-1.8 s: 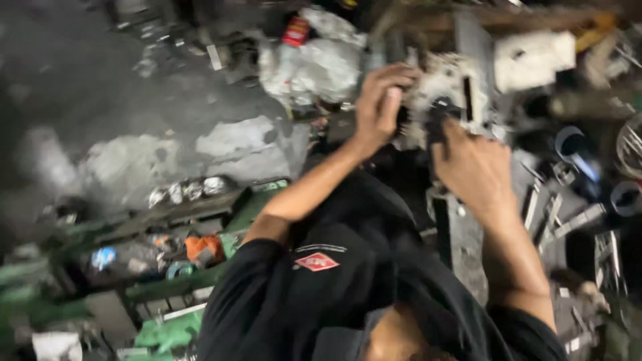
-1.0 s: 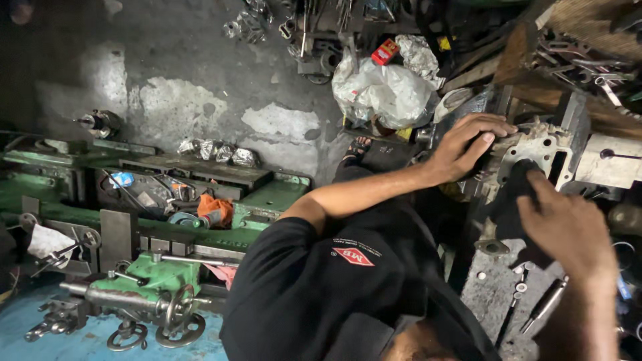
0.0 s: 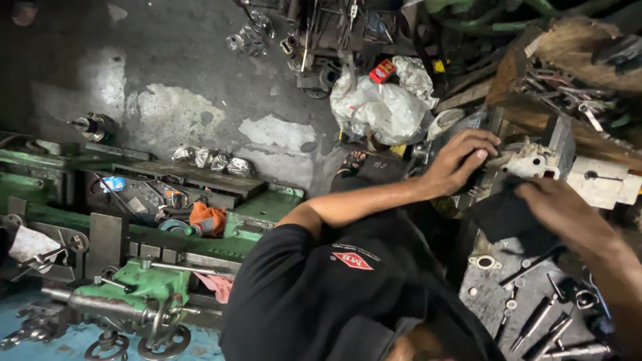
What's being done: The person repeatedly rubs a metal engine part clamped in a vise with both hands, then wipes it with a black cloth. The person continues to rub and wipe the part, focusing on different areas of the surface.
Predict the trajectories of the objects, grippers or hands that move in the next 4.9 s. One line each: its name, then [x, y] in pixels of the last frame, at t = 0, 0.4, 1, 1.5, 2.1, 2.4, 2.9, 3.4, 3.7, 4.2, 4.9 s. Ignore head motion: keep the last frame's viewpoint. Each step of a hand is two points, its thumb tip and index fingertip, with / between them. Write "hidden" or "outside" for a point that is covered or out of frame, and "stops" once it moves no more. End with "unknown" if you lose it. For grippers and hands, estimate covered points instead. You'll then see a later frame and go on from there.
black cloth: [510, 216] [515, 222] [494, 270] [537, 274] [479, 225] [486, 227] [499, 226] [525, 208] [523, 206] [477, 220] outside
left hand: [485, 154]/[492, 152] [485, 154]/[491, 153] [491, 284]/[492, 266] [470, 255]/[490, 237] [500, 141]/[509, 132] [499, 140]/[507, 136] [502, 139]/[506, 135] [512, 132]/[515, 126] [509, 134]/[511, 128] [479, 144]/[481, 143] [444, 137]/[446, 138]
right hand: [521, 186]/[520, 190] [543, 209]/[526, 204] [518, 268]/[532, 257] [576, 266]/[561, 260] [506, 186]/[518, 189] [519, 198]/[520, 189] [541, 213]/[540, 194] [584, 198]/[570, 176] [565, 191]/[548, 172] [503, 202]/[499, 196] outside

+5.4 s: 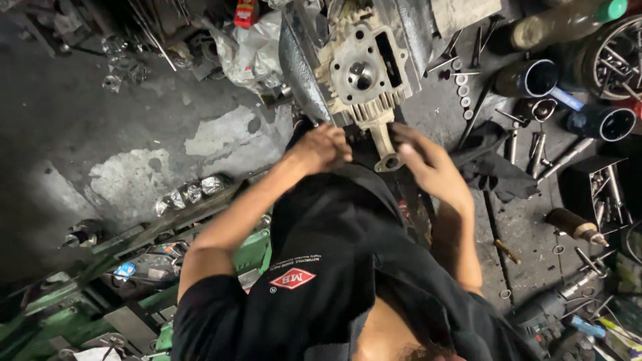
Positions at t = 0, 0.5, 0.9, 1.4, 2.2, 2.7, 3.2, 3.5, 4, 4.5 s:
metal engine cylinder head: [363, 72] [363, 72] [366, 67] [365, 68] [375, 63] [375, 46] [432, 71] [436, 62] [426, 29] [433, 34]
steel vise handle: [313, 122] [303, 94] [302, 84] [267, 79] [282, 99] stops
left hand: [348, 161]/[345, 155] [324, 122]/[320, 108] [338, 130]/[325, 121] [242, 55]/[263, 78] [249, 18]/[246, 7] outside [377, 62]/[351, 45] [415, 141]/[423, 98] [456, 130]/[466, 82] [459, 142]/[479, 88]
right hand: [402, 146]/[395, 128] [382, 129]/[373, 114] [385, 122]/[377, 113] [387, 132]/[381, 126] [406, 117]/[392, 109] [404, 112]/[385, 96] [522, 103]/[512, 81] outside outside outside

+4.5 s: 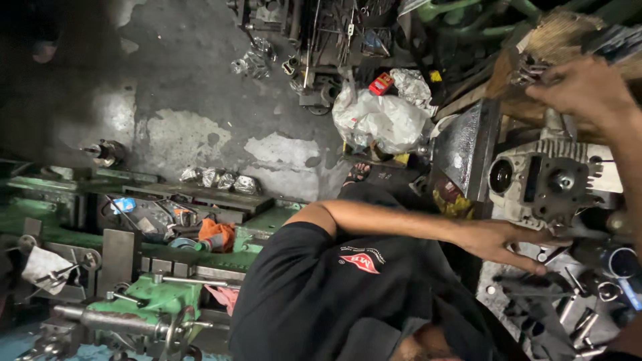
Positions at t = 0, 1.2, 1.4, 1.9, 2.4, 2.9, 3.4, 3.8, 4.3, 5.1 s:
metal engine cylinder head: [547, 180] [524, 177] [528, 175] [529, 170] [517, 168] [526, 172] [527, 172] [528, 167] [524, 179] [528, 181]
steel vise handle: [421, 155] [421, 155] [421, 155] [421, 155] [417, 154] [420, 146] [426, 187] [419, 169] [416, 186] [429, 194]
left hand: [535, 273]/[564, 241] [511, 262]/[528, 239] [513, 256]/[524, 231] [461, 228]/[464, 229] [405, 139]/[418, 148] [433, 100]/[427, 111] [436, 206]/[414, 210] [417, 206]/[421, 202] [413, 177]/[418, 191] [372, 135]/[380, 134]

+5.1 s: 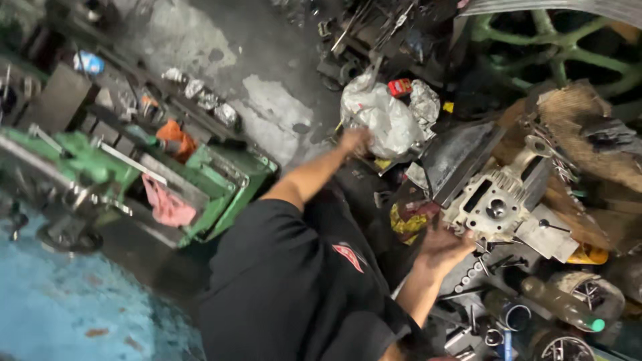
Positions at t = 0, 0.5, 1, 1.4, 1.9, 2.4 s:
knotted white plastic bag: hidden hidden [222, 1] [249, 83] [313, 186] [329, 255]
left hand: [372, 123]/[379, 127] outside [222, 3]/outside [231, 89]/[252, 80] [295, 158]/[336, 166] [317, 219]/[354, 237]
right hand: [472, 235]/[472, 211] [474, 222]/[471, 199] [469, 241]/[473, 233] [377, 204]/[384, 205] [336, 201]/[361, 202] [372, 318]/[373, 324]

